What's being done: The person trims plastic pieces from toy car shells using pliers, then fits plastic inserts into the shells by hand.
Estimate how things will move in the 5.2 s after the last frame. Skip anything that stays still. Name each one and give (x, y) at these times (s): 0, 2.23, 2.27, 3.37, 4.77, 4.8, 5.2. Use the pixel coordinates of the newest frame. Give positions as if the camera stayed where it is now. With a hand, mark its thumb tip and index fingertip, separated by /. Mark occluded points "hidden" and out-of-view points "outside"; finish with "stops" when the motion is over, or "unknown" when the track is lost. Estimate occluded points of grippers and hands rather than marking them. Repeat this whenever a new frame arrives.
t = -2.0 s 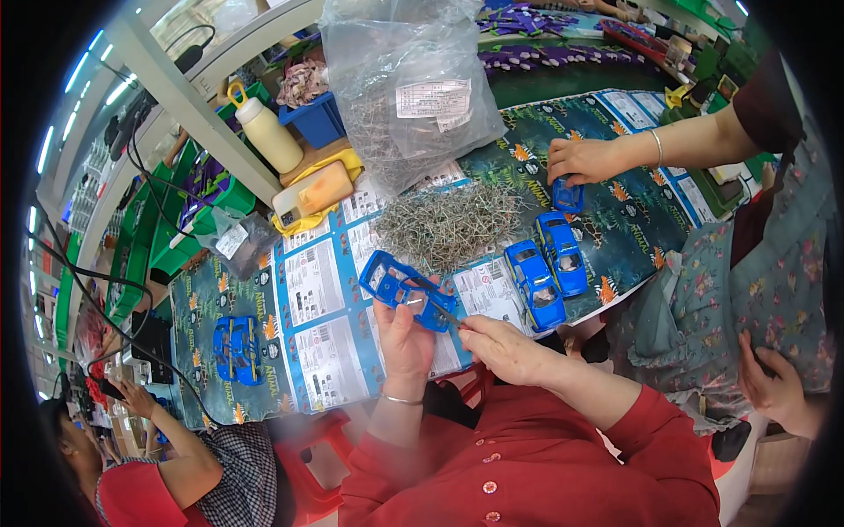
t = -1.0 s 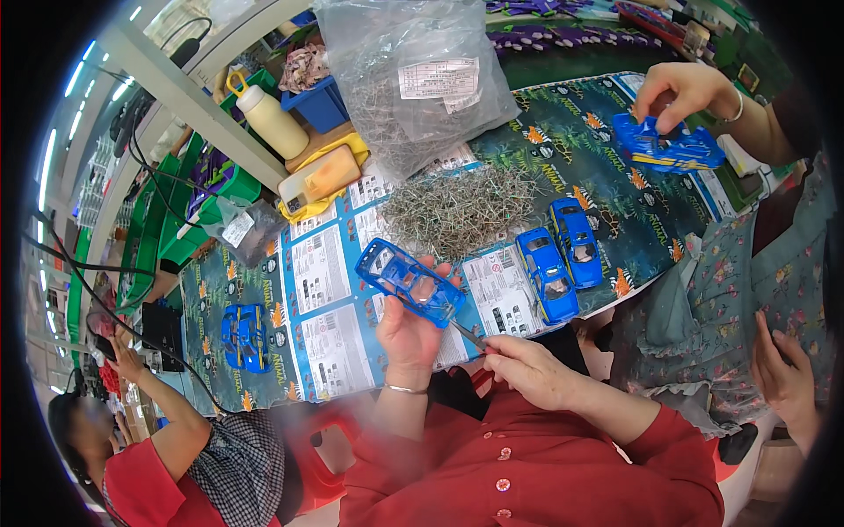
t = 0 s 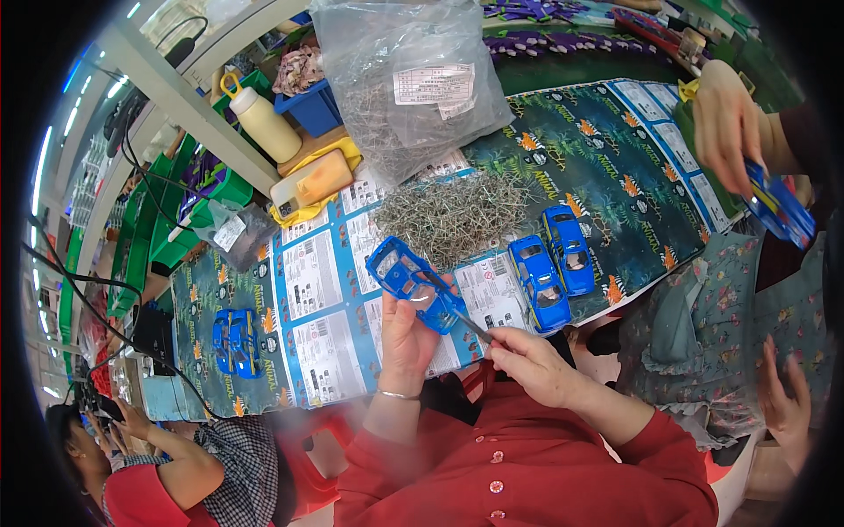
blue toy car shell: (415, 285) (386, 317) (387, 317) (438, 314) (441, 296) (441, 295) (436, 300)
red-handled pliers: (485, 337) (409, 312) stops
left hand: (400, 302)/(411, 263) (363, 313)/(385, 296) (364, 313)/(386, 295) (417, 320)/(419, 285) (414, 301)/(435, 271) (417, 302)/(434, 271) (414, 310)/(427, 272)
right hand: (494, 356)/(485, 351) (442, 322)/(428, 305) (443, 322)/(429, 305) (479, 323)/(480, 329) (499, 302)/(492, 310) (499, 303)/(492, 310) (488, 318)/(490, 316)

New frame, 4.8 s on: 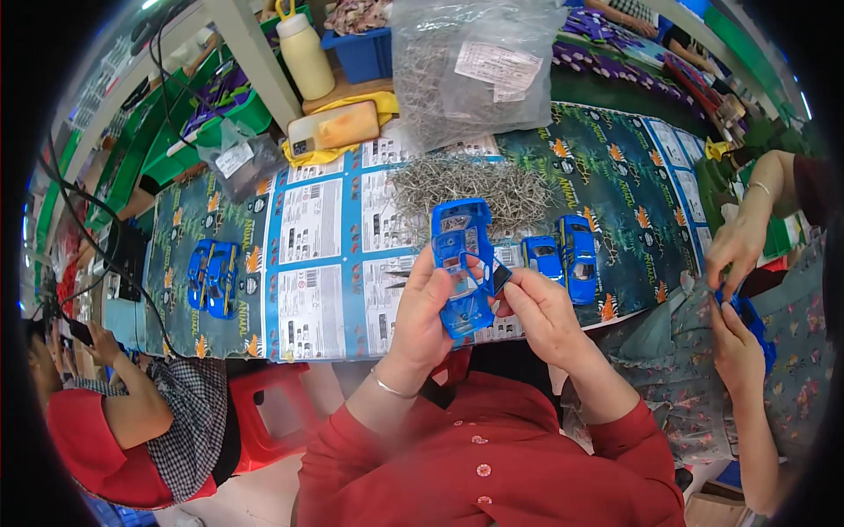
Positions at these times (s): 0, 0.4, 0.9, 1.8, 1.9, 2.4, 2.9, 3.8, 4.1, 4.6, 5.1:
blue toy car shell: (464, 267) (457, 272) (482, 267) (601, 243) (614, 237) (629, 231) (633, 229) (633, 229) (633, 229) (635, 229) (538, 264)
left hand: (440, 269)/(458, 243) (434, 277)/(449, 243) (454, 275)/(471, 240) (517, 299)/(516, 256) (514, 309)/(517, 275) unknown
right hand: (511, 290)/(500, 296) (495, 303)/(495, 302) (490, 312)/(507, 298) (612, 278)/(603, 274) (628, 267)/(619, 262) (644, 255)/(631, 257) (641, 281)/(644, 272) (615, 302)/(622, 295) (633, 287)/(629, 283) (646, 263)/(644, 251) (585, 304)/(576, 276)

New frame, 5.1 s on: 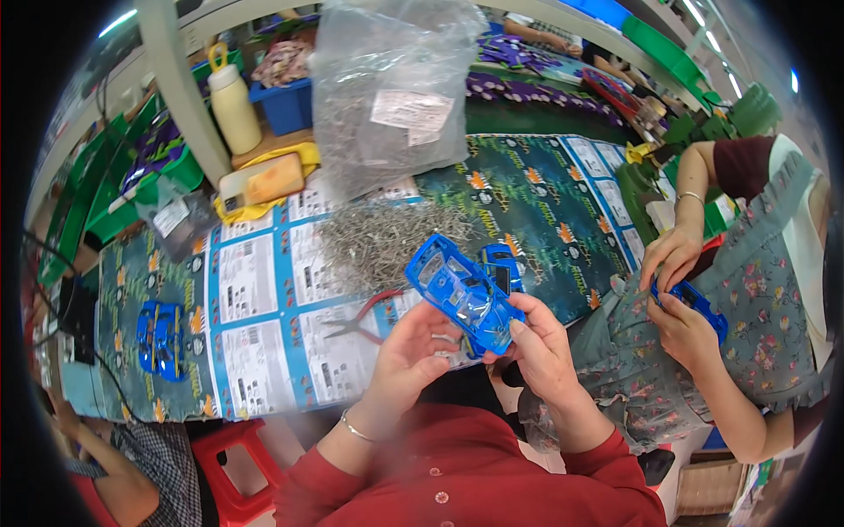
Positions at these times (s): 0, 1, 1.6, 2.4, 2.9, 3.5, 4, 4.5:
blue toy car shell: (464, 295) (380, 346) (394, 337) (403, 331) (415, 324) (424, 326) (425, 322) (418, 307)
left hand: (449, 359)/(442, 304) (326, 352)/(389, 286) (339, 324)/(390, 290) (374, 315)/(395, 291) (373, 304)/(407, 283) (401, 313)/(406, 289) (403, 308)/(408, 285) (377, 287)/(403, 271)
right hand: (516, 324)/(503, 300) (432, 385)/(423, 358) (429, 383)/(420, 355) (443, 365)/(439, 328) (458, 368)/(448, 325) (460, 361)/(447, 330) (460, 355)/(448, 329) (461, 337)/(446, 310)

